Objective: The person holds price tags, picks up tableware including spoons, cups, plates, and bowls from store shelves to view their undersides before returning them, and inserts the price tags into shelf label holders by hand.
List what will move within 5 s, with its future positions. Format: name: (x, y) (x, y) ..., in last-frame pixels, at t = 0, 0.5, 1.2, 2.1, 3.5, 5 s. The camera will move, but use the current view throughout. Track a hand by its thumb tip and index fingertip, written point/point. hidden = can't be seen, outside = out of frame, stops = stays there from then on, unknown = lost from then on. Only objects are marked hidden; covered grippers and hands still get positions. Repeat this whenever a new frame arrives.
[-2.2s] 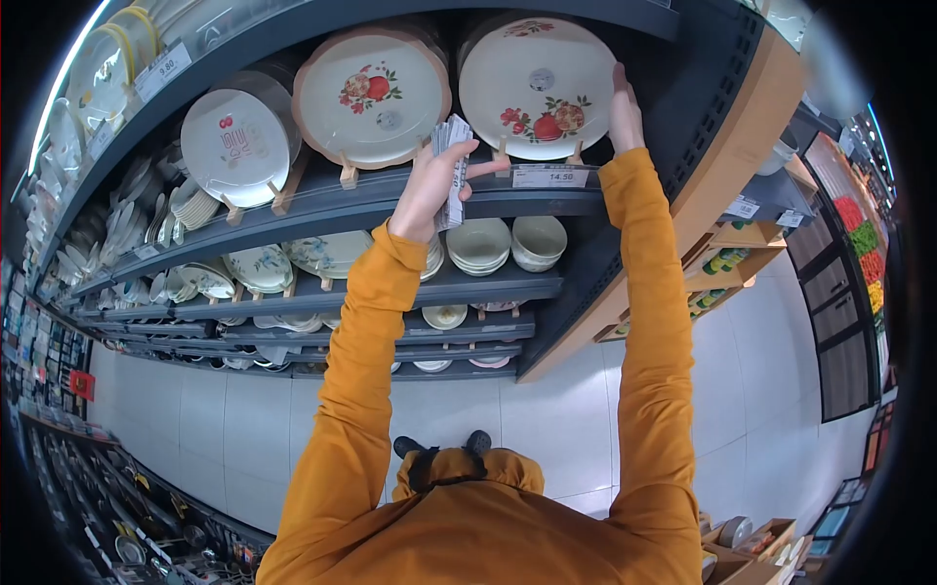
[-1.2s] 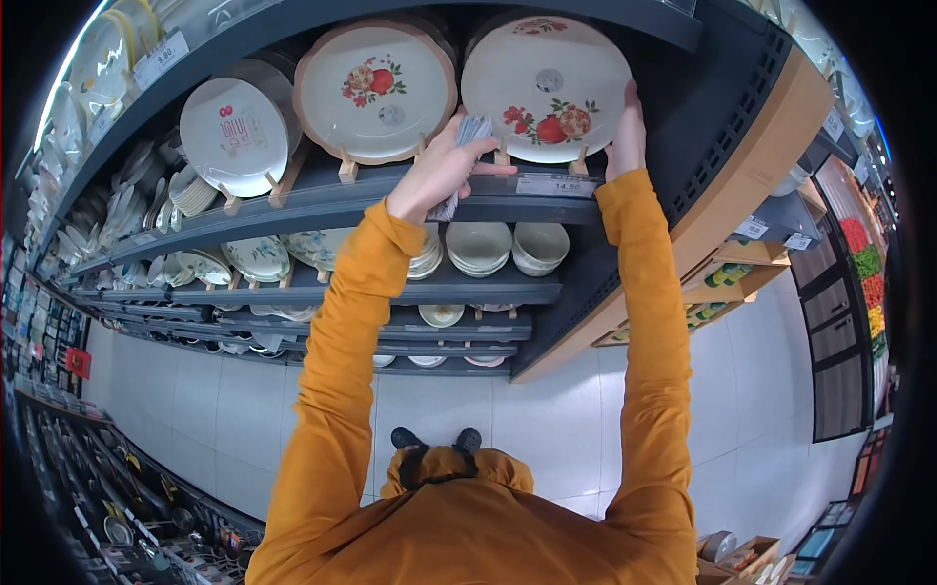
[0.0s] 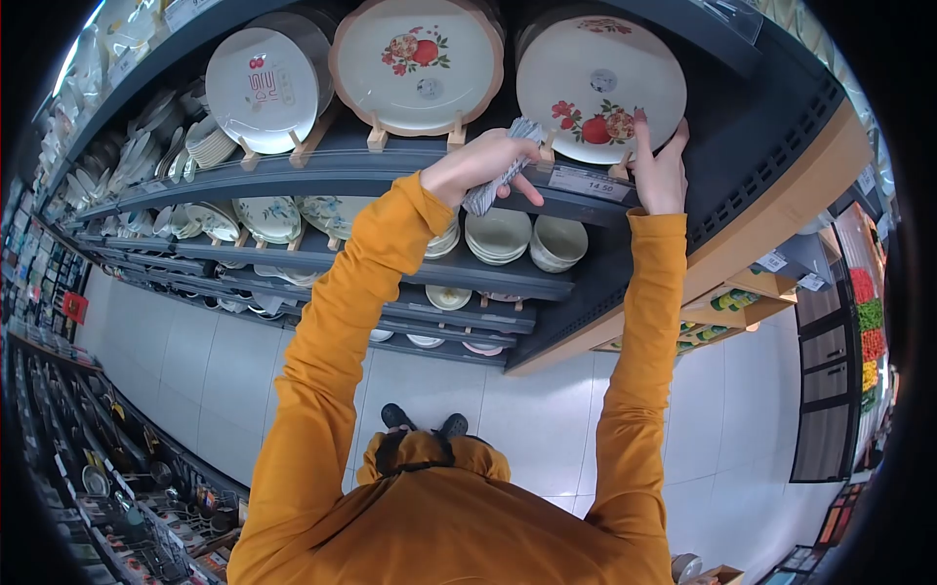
stack of price tags: (505, 165) (445, 270) (410, 337) (254, 404) (382, 358) (384, 324)
white bowl with blue flowers: (498, 230) (498, 230) (498, 230) (498, 230) (496, 228) (503, 260)
13.50 price tag: hidden (454, 269) (412, 331) (262, 397) (394, 346) (400, 313)
left hand: (541, 151)/(534, 162) (419, 222)/(443, 209) (379, 330)/(361, 278) (256, 399)/(264, 390) (394, 343)/(401, 351) (395, 315)/(410, 321)
right hand: (640, 116)/(681, 122) (493, 309)/(512, 267) (453, 322)/(448, 294) (277, 416)/(287, 408) (506, 239)/(501, 267) (524, 282)/(514, 275)

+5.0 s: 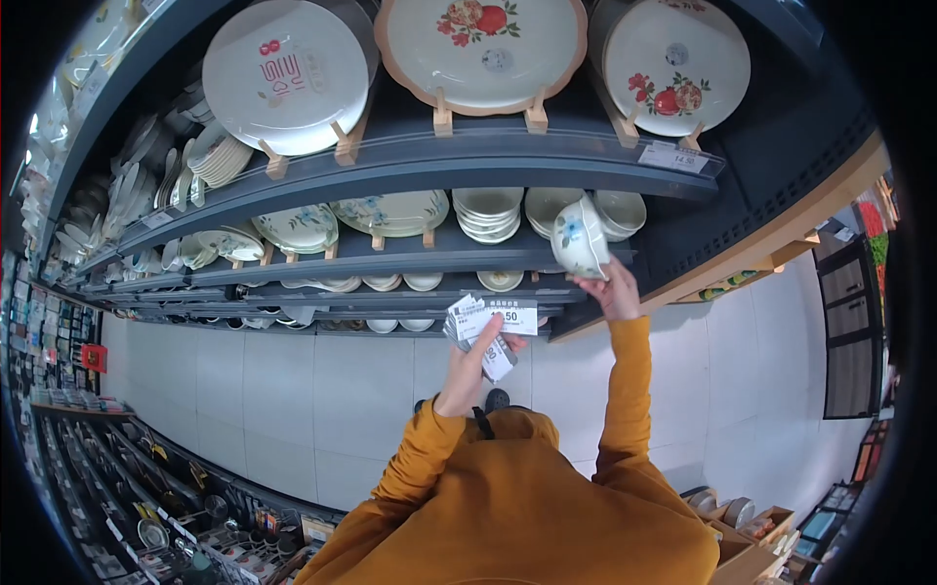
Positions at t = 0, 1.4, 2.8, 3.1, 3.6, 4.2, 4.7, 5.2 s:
stack of price tags: (483, 331) (496, 314) (490, 382) (493, 378) (483, 366) (495, 402) (495, 376) (507, 357)
white bowl with blue flowers: (580, 238) (561, 360) (553, 320) (548, 318) (566, 295) (562, 204) stops
13.50 price tag: (499, 316) (526, 319) (528, 376) (524, 369) (501, 351) (509, 388) (513, 366) (537, 342)
left hand: (497, 320)/(510, 321) (511, 319)/(520, 327) (504, 372)/(521, 375) (508, 368)/(524, 371) (494, 351)/(502, 353) (502, 396)/(508, 401) (503, 370)/(506, 383) (524, 355)/(525, 368)
right hand: (606, 260)/(591, 253) (558, 379)/(523, 415) (606, 279)/(568, 279) (600, 281)/(563, 280) (588, 293)/(572, 277) (549, 228)/(551, 214) (553, 235)/(554, 218) (553, 340)/(548, 329)

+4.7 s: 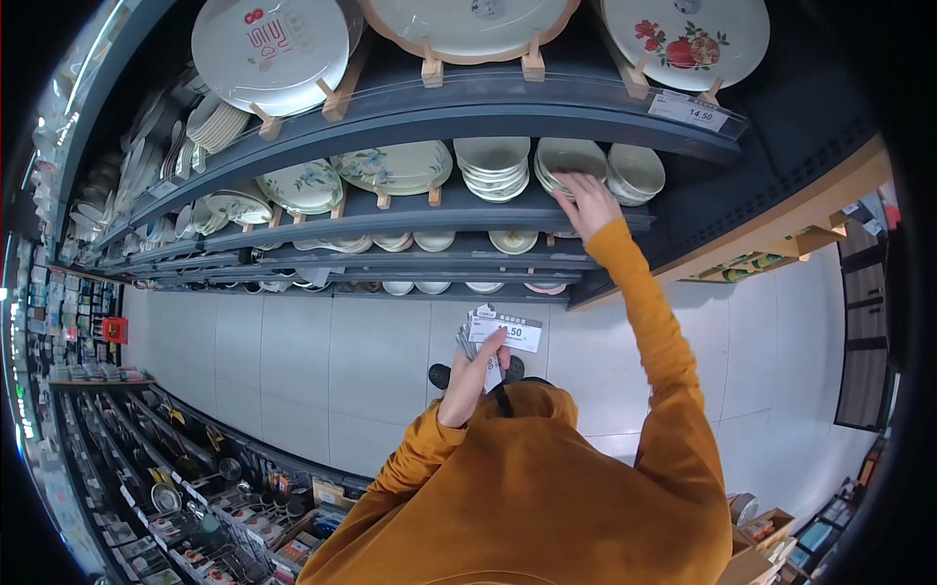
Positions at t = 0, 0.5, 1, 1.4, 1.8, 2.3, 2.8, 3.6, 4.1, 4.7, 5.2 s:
stack of price tags: (490, 339) (505, 320) (510, 375) (517, 371) (502, 332) (498, 322) (491, 328) (540, 384) (514, 399) (505, 407) (469, 336)
13.50 price tag: (505, 329) (530, 307) (568, 211) (571, 207) (567, 215) stops
14.90 price tag: hidden hidden hidden (524, 367) (507, 324) (507, 306) (502, 307) (534, 107) (486, 64) (501, 88) (501, 88)
24.50 price tag: hidden hidden hidden hidden hidden hidden hidden hidden (519, 399) (511, 406) (488, 328)
left hand: (498, 334)/(503, 348) (523, 319)/(524, 333) (527, 367)/(534, 365) (524, 360)/(539, 353) (506, 317)/(512, 306) (501, 308)/(500, 297) (494, 310)/(491, 299) (558, 370)/(556, 345) (519, 393)/(539, 383) (512, 399)/(532, 398) (485, 327)/(493, 328)
right hand: (560, 192)/(561, 175) (555, 304)/(550, 292) (591, 210)/(591, 205) (596, 207)/(593, 201) (583, 243)/(578, 244) (547, 308)/(550, 309) (538, 313)/(542, 303) (594, 118)/(595, 101) (524, 50)/(516, 38) (560, 116)/(558, 102) (523, 334)/(527, 328)

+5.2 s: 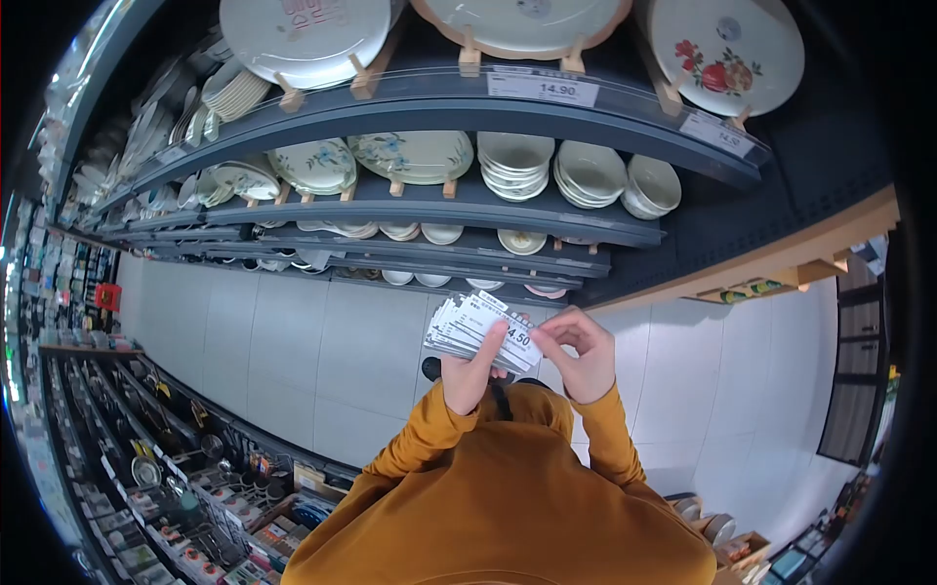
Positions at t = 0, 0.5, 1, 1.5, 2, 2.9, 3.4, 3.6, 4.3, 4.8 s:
stack of price tags: (480, 333) (429, 342) (281, 377) (192, 394) (177, 388) (192, 292) (169, 322) (157, 329) (148, 335) (145, 339)
24.50 price tag: (501, 328) (450, 327) (293, 358) (191, 382) (173, 376) (197, 280) (174, 317) (161, 323) (150, 331) (148, 338)
left hand: (498, 326)/(505, 328) (445, 339)/(451, 333) (286, 371)/(292, 362) (190, 391)/(195, 383) (175, 384)/(180, 378) (193, 286)/(204, 287) (169, 324)/(177, 325) (156, 332)/(164, 333) (144, 338)/(155, 321) (146, 346)/(148, 329)
right hand: (536, 337)/(540, 331) (491, 339)/(497, 331) (320, 374)/(326, 380) (195, 385)/(202, 386) (175, 377)/(182, 377) (203, 287)/(210, 291) (180, 328)/(184, 335) (165, 334)/(169, 340) (154, 344)/(157, 346) (152, 351)/(155, 353)

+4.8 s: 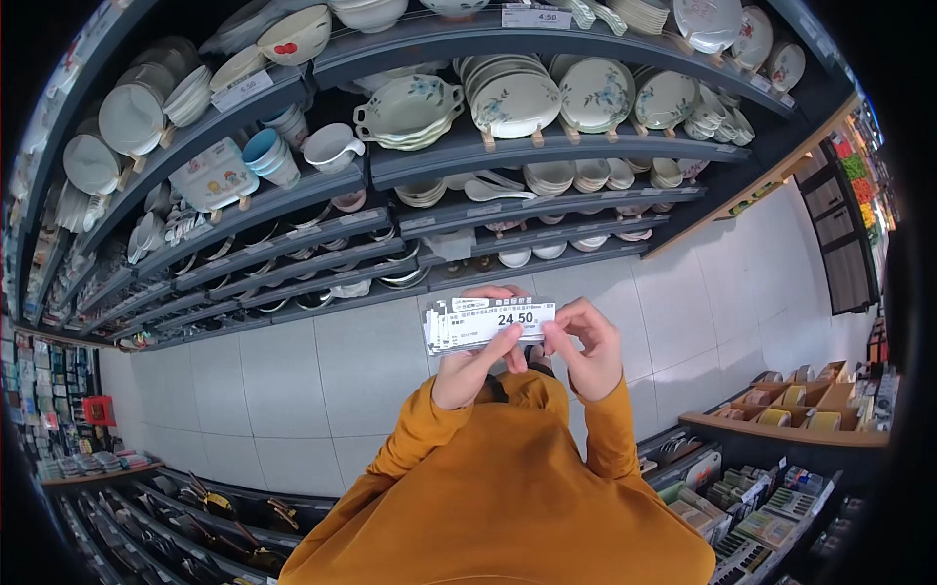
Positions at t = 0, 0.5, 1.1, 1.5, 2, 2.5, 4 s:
stack of price tags: (485, 326) (458, 335) (477, 342) (489, 346) (493, 331) (510, 312) (673, 192)
24.50 price tag: (502, 316) (474, 325) (485, 339) (493, 344) (500, 325) (517, 305) (672, 188)
left hand: (513, 332)/(503, 294) (365, 344)/(463, 290) (393, 324)/(471, 314) (417, 321)/(484, 322) (501, 345)/(493, 301) (517, 320)/(507, 279) (678, 183)/(671, 177)
right hand: (546, 327)/(553, 328) (511, 337)/(522, 327) (523, 341)/(533, 329) (542, 340)/(544, 339) (536, 333)/(539, 326) (559, 317)/(562, 284) (675, 84)/(670, 90)

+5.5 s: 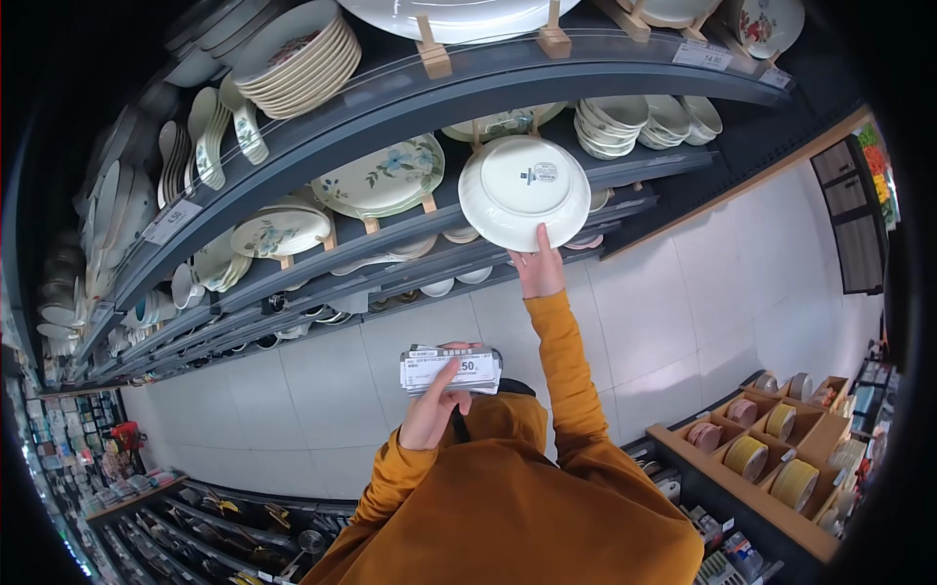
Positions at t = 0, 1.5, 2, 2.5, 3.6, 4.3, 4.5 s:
stack of price tags: (449, 370) (418, 334) (399, 349) (397, 361) (438, 381) stops
24.50 price tag: (449, 366) (417, 328) (400, 342) (399, 353) (515, 171) (528, 177) (524, 183)
deep plate with blue flowers: (524, 193) (524, 182) (503, 137) (516, 132) stops
left hand: (453, 363)/(465, 350) (421, 327)/(431, 303) (400, 348)/(417, 317) (398, 359)/(414, 344) (447, 376)/(460, 367) stops
right hand: (542, 227)/(530, 217) (545, 194)/(526, 199) (521, 82)/(502, 100) (510, 101)/(490, 122) (536, 170)/(535, 160) (548, 178)/(544, 169) (546, 180)/(543, 172)

